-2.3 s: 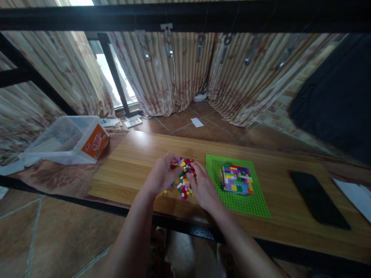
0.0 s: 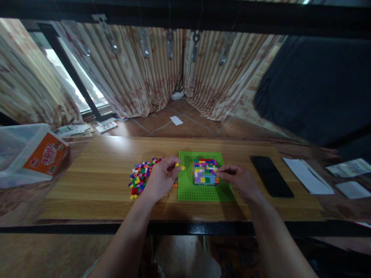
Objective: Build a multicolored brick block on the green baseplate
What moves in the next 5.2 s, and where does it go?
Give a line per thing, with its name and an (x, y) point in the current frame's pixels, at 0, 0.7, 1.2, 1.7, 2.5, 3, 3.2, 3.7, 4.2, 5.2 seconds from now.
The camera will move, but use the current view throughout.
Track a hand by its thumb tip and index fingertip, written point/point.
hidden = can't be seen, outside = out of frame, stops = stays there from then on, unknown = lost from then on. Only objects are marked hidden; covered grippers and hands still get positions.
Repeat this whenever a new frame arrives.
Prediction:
small yellow brick: (183, 168) (191, 169) (193, 173) (195, 177) (207, 174) hidden hidden hidden hidden hidden
small yellow brick: (177, 164) (185, 167) hidden hidden hidden hidden hidden hidden (193, 172) (199, 170)
left hand: (181, 168)/(183, 165) (189, 172)/(189, 168) (198, 175)/(198, 174) (196, 173)/(194, 174) (199, 182)/(202, 178) (206, 191)/(212, 178) (206, 191)/(211, 177) (204, 189)/(209, 181) (195, 177)/(197, 175) (202, 174)/(205, 170)
right hand: (215, 173)/(218, 172) (218, 169)/(221, 169) (197, 173)/(195, 171) (198, 175)/(196, 175) (213, 173)/(211, 173) (217, 170)/(216, 168) (213, 170)/(214, 165) (209, 169)/(213, 163) (209, 169)/(213, 164) (206, 168)/(212, 161)

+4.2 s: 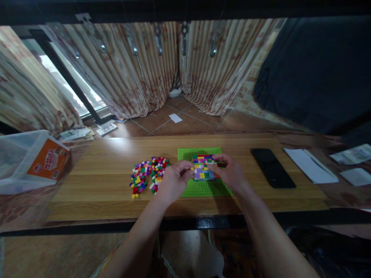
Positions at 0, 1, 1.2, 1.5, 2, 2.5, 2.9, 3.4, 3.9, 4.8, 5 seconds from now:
left hand: (194, 173)/(196, 172) (201, 169)/(203, 166) (200, 170)/(203, 165) (199, 170)/(203, 165) (183, 166)/(190, 160) (143, 158)/(144, 152) (140, 159)/(143, 154) (132, 159)/(136, 155) (137, 184)/(139, 179) (137, 174)/(143, 173) (137, 172)/(145, 170)
right hand: (207, 165)/(211, 159) (205, 163)/(210, 156) (204, 164)/(210, 155) (204, 164)/(210, 155) (203, 165)/(210, 156) (170, 195)/(169, 191) (164, 187)/(161, 184) (155, 185)/(158, 179) (156, 185)/(156, 179) (155, 186)/(155, 186) (155, 186)/(155, 187)

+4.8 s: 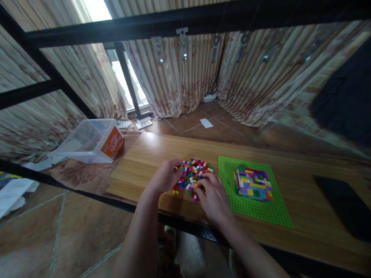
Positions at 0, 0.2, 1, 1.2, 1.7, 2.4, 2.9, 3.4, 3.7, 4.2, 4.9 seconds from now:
small pink brick: hidden hidden (219, 165) (223, 168) (232, 173) (224, 167) (224, 168) (226, 172) (229, 172) (241, 181) hidden
small yellow brick: hidden hidden hidden hidden hidden hidden hidden hidden hidden (237, 182) (232, 176)
small yellow brick: hidden hidden hidden hidden hidden hidden hidden hidden (221, 175) (228, 181) (221, 176)
left hand: (181, 170)/(186, 171) (182, 168)/(188, 168) (224, 169)/(222, 172) (229, 173)/(228, 177) (234, 178)/(234, 184) (228, 171)/(224, 179) (229, 172)/(224, 180) (231, 175)/(227, 183) (234, 178)/(231, 185) (242, 185)/(242, 190) (230, 179)/(233, 182)
right hand: (196, 186)/(195, 186) (196, 186)/(196, 188) (223, 171)/(220, 170) (227, 171)/(224, 168) (236, 171)/(231, 176) (253, 182)/(252, 181) (248, 180)/(249, 180) (248, 180)/(249, 180) (255, 176)/(254, 176) (243, 180)/(239, 183) (248, 180)/(246, 181)

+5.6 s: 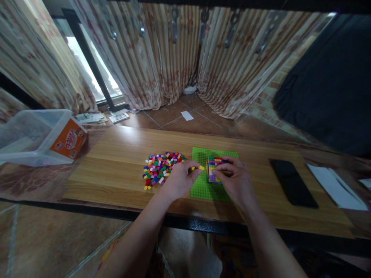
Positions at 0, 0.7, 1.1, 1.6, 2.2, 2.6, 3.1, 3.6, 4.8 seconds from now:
small yellow brick: (202, 168) (206, 169) (210, 170) (214, 171) (215, 168) (213, 169) hidden hidden hidden
small orange brick: hidden hidden hidden (210, 174) (202, 172) (203, 172) (202, 170) (207, 170) (206, 169)
small yellow brick: (193, 168) (197, 170) (200, 171) (201, 173) hidden hidden hidden hidden hidden
left hand: (201, 171)/(202, 175) (206, 173)/(209, 176) (211, 175)/(210, 177) (212, 177)/(212, 180) (202, 171)/(202, 179) (203, 172)/(203, 179) (201, 169)/(203, 175) (206, 169)/(209, 174) (204, 170)/(208, 172)
right hand: (214, 169)/(214, 172) (209, 170)/(207, 168) (212, 170)/(209, 171) (216, 171)/(214, 173) (219, 169)/(214, 165) (213, 173)/(209, 170) stops

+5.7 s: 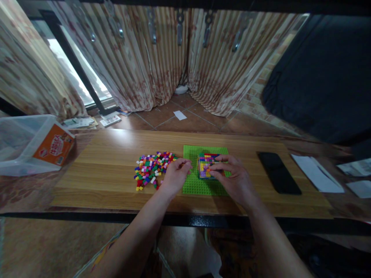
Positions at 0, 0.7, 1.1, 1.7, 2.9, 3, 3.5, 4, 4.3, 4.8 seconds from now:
small yellow brick: hidden hidden (190, 168) (190, 166) (203, 166) (203, 166) (204, 169) (219, 166) (211, 168) (210, 168)
left hand: (192, 164)/(194, 165) (198, 170)/(199, 171) (192, 161)/(196, 164) (193, 169)/(197, 162) (204, 166)/(203, 166) (205, 165)/(203, 168) (205, 167)/(203, 171) (197, 165)/(195, 170) stops
right hand: (211, 170)/(209, 169) (207, 168)/(209, 167) (206, 166)/(209, 166) (205, 166)/(208, 167) (206, 167)/(202, 164) (205, 167)/(202, 163) (205, 170)/(204, 168) (221, 168)/(218, 165) (214, 170)/(212, 168) (212, 169)/(212, 169)

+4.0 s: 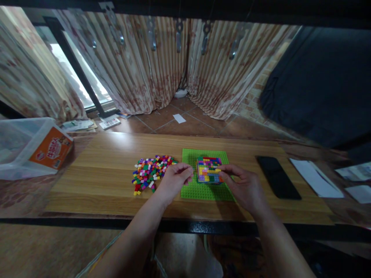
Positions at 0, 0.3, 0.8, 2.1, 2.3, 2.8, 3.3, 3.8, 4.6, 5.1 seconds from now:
small yellow brick: (218, 171) (210, 173) (209, 173) hidden hidden (208, 174) (208, 174) (208, 174) hidden hidden
left hand: (196, 169)/(194, 175) (196, 170)/(195, 176) (197, 170)/(195, 176) (208, 177)/(206, 181) (208, 177)/(204, 182) (188, 169)/(187, 175) (187, 170)/(187, 175) (183, 168)/(182, 172) (169, 169)/(171, 170) (159, 182)/(167, 180)
right hand: (220, 173)/(217, 170) (213, 175)/(211, 173) (211, 174)/(211, 173) (208, 177)/(201, 174) (209, 178)/(206, 176) (218, 175)/(215, 175) (215, 173)/(215, 176) (217, 169)/(218, 166) (215, 168)/(214, 164) (174, 189)/(171, 191)

